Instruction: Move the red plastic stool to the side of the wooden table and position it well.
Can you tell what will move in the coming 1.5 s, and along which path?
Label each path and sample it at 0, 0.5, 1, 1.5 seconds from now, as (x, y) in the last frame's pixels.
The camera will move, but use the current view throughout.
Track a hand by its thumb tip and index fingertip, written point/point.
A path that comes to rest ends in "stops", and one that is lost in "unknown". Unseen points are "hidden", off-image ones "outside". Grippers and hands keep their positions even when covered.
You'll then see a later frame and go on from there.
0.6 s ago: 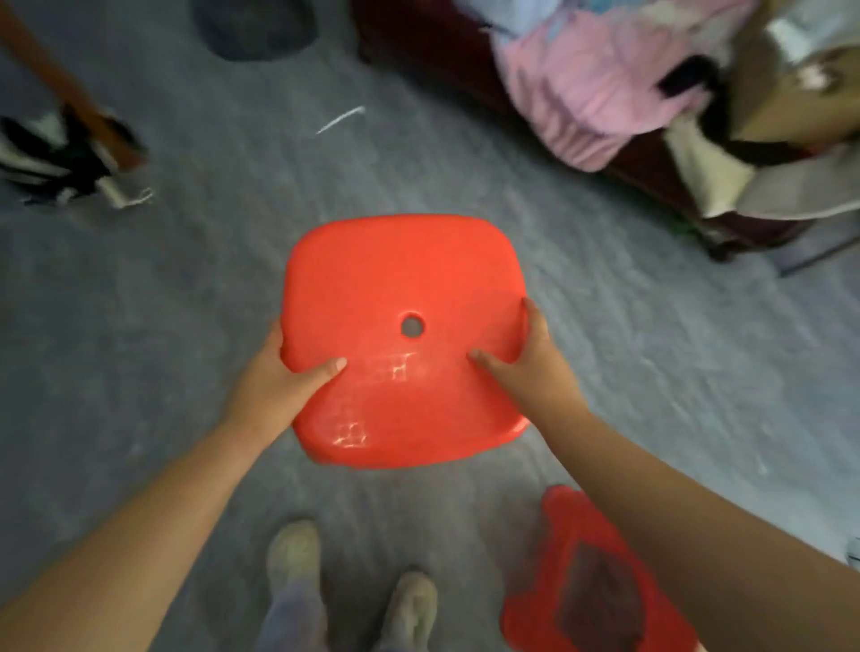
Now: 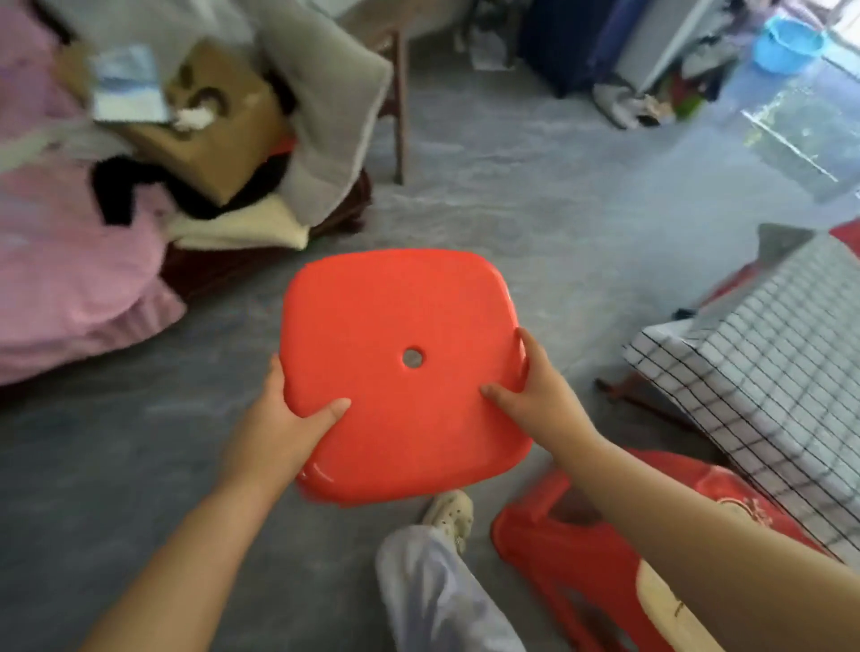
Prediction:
red plastic stool: (407, 372) (585, 228) (660, 189) (675, 202)
left hand: (352, 400)/(289, 349) (549, 215)/(516, 188) (631, 167)/(611, 149) (637, 192)/(634, 167)
right hand: (482, 386)/(519, 323) (634, 259)/(683, 233) (690, 217)/(734, 218) (697, 231)/(736, 233)

